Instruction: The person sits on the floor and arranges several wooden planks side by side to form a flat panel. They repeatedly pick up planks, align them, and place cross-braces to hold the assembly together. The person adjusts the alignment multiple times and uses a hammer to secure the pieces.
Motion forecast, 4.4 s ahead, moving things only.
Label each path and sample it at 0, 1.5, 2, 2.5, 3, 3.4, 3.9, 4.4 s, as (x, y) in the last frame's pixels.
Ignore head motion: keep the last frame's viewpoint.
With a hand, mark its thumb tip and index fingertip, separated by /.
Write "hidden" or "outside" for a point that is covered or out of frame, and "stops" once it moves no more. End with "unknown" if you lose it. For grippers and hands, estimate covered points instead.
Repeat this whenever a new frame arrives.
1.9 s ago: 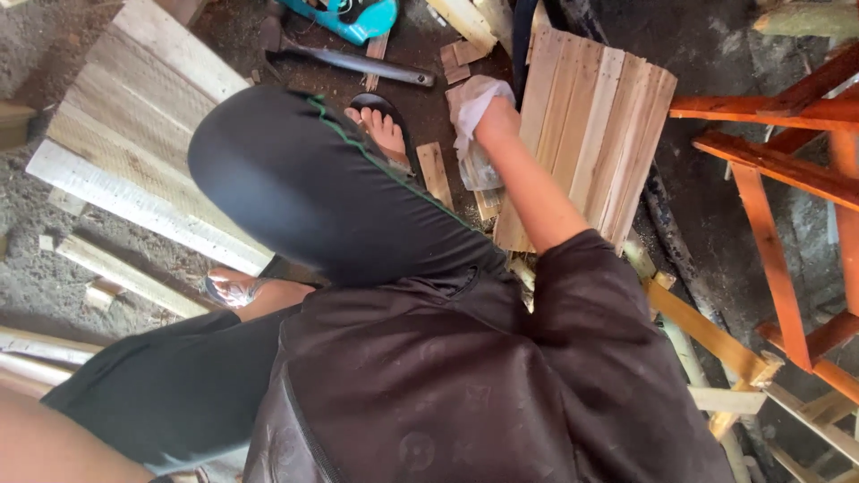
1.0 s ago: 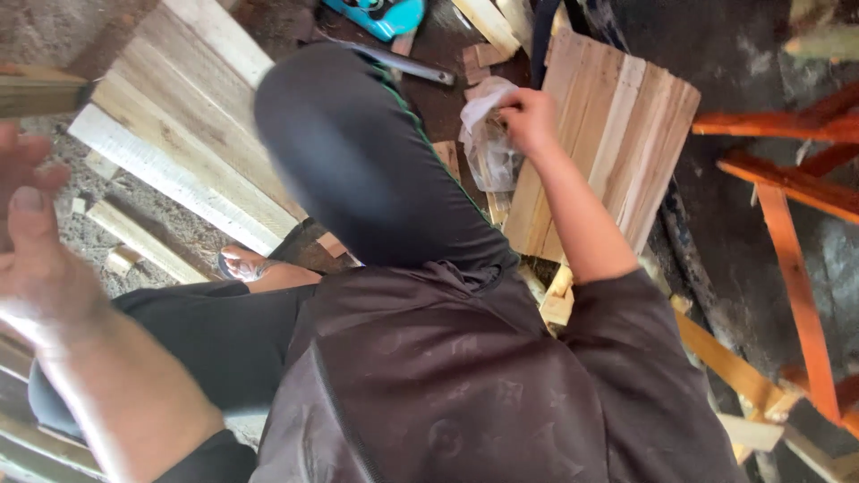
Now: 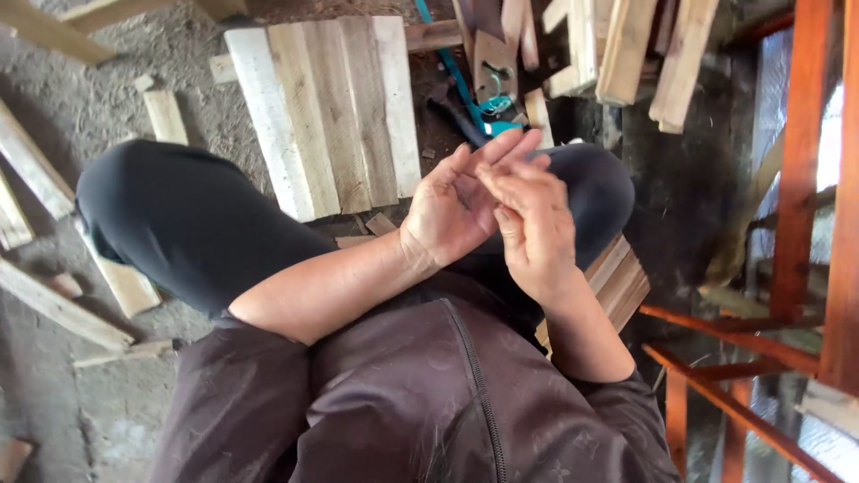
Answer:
wooden slat panel: (327, 115) (352, 147) stops
claw hammer: (463, 123) (463, 123) (463, 123) (463, 123) (463, 123) (463, 123) (473, 149) (469, 129)
left hand: (458, 149)/(516, 130) (256, 144)/(249, 144) (254, 129)/(255, 131) (258, 127)/(255, 127) (238, 117)/(235, 115) (234, 116)/(224, 109) (226, 111)/(224, 106) (200, 91)/(208, 95)
right hand: (494, 204)/(490, 172) (416, 110)/(425, 97) (388, 105)/(397, 88) (405, 109)/(397, 93) (476, 137)/(475, 129) (480, 153)/(485, 144) (478, 158)/(486, 151) (468, 142)/(480, 138)

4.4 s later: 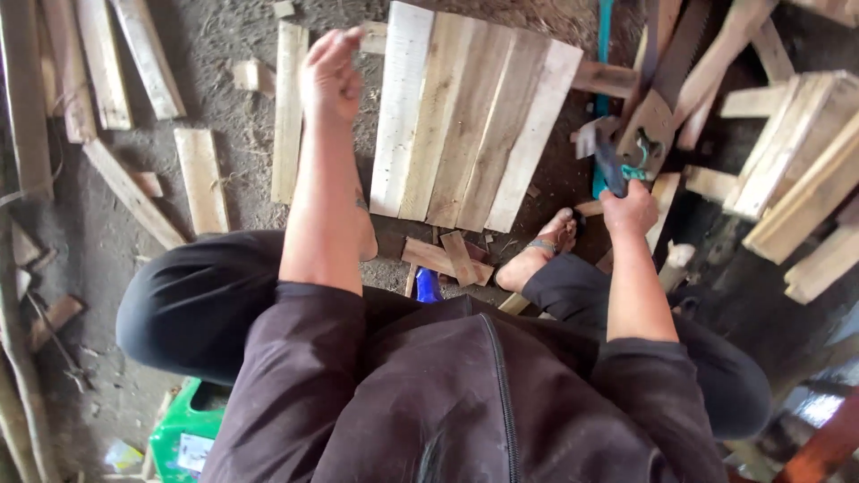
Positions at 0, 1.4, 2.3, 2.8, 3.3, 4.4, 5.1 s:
long wooden plank: (148, 47) (148, 47) (148, 47) (148, 47) (87, 7) hidden (431, 238)
claw hammer: (611, 169) (622, 168) (619, 211) stops
left hand: (346, 28)/(354, 36) (179, 58)/(185, 56) (113, 180)/(139, 188) (77, 108)/(81, 107) (130, 84)/(110, 100) (139, 233)/(158, 231) (289, 157)/(305, 159)
right hand: (608, 193)/(623, 194) (601, 178)/(612, 174) (584, 136)/(601, 117) (495, 101)/(490, 85) (446, 86)/(438, 75) unknown

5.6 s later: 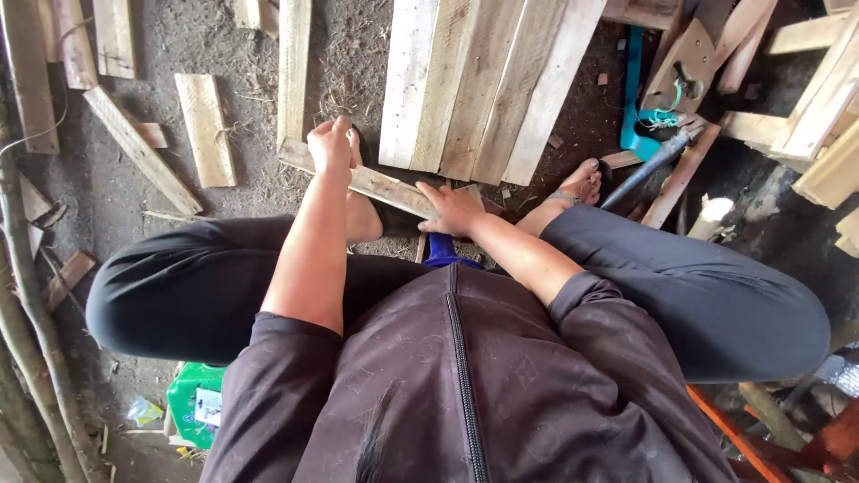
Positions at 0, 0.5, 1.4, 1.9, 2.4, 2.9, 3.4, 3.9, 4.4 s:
wooden slat panel: (481, 74) (481, 74) (481, 74) (481, 74) (481, 74) (480, 28) (482, 35) (471, 36) (468, 28)
long wooden plank: (403, 196) (399, 192) (401, 190) (312, 95) (198, 67) (214, 24) (271, 30) (271, 14) (274, 14)
left hand: (342, 120)/(347, 124) (347, 114)/(352, 115) (270, 76)/(277, 73) (266, 80)/(280, 98) (115, 72)/(142, 70) (158, 25)/(190, 36) (204, 24)/(221, 28) (217, 7)/(237, 19) (222, 4)/(240, 14)
right hand: (422, 227)/(421, 185) (475, 151)/(481, 162) (435, 221)/(433, 183) (384, 137)/(374, 100) (586, 101)/(592, 94) (535, 147)/(513, 166) (536, 149)/(527, 160) (533, 140)/(527, 151) (528, 134)/(525, 143)

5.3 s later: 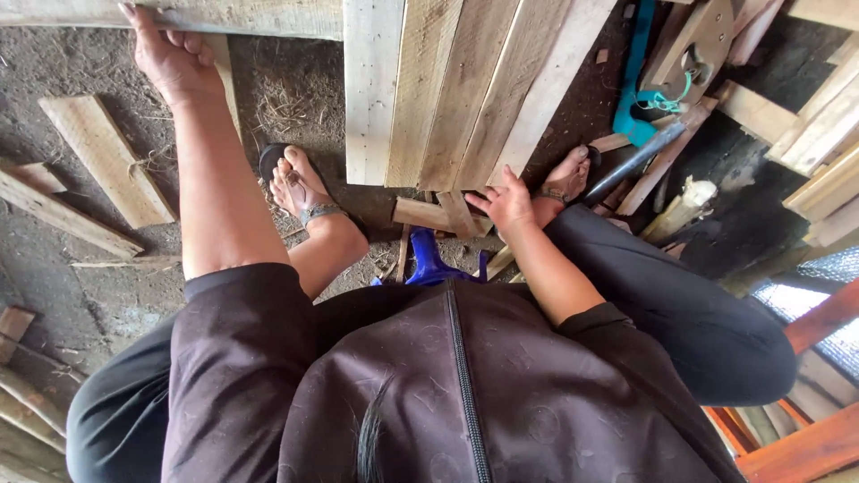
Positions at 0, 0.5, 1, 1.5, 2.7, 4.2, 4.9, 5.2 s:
long wooden plank: (201, 11) (211, 17) (201, 9) (207, 7) (256, 43) (263, 59) (267, 56) (270, 41)
left hand: (125, 9)/(159, 19) (137, 10)/(167, 17) (130, 12)/(158, 24) (133, 10)/(158, 17) (183, 39)/(212, 46) (180, 23)/(203, 32) (192, 50)/(208, 72) (189, 21)/(218, 38)
right hand: (507, 171)/(506, 168) (478, 173)/(462, 185) (481, 182)/(464, 206) (480, 183)/(466, 208) (489, 179)/(470, 200) (490, 175)/(473, 197) stops

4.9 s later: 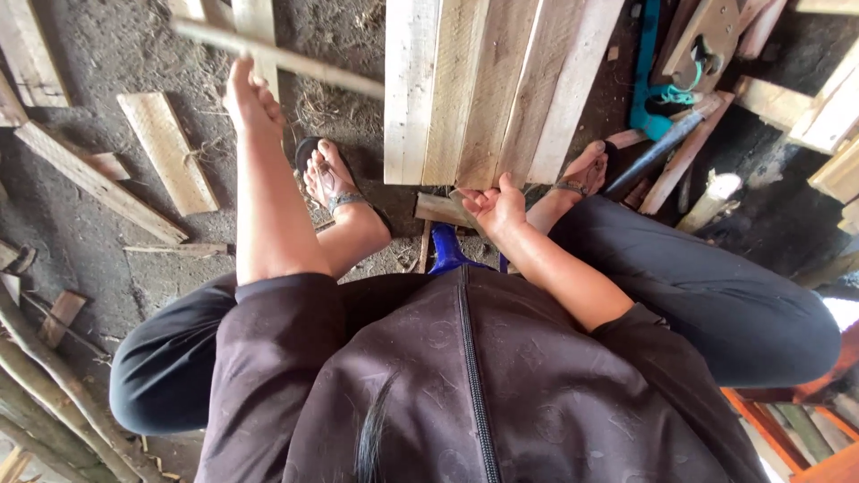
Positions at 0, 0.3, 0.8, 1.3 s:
long wooden plank: (309, 67) (312, 55) (321, 89) (328, 109)
left hand: (244, 61)/(257, 80) (244, 36)/(267, 51) (282, 66)/(281, 74) (291, 99)/(291, 104)

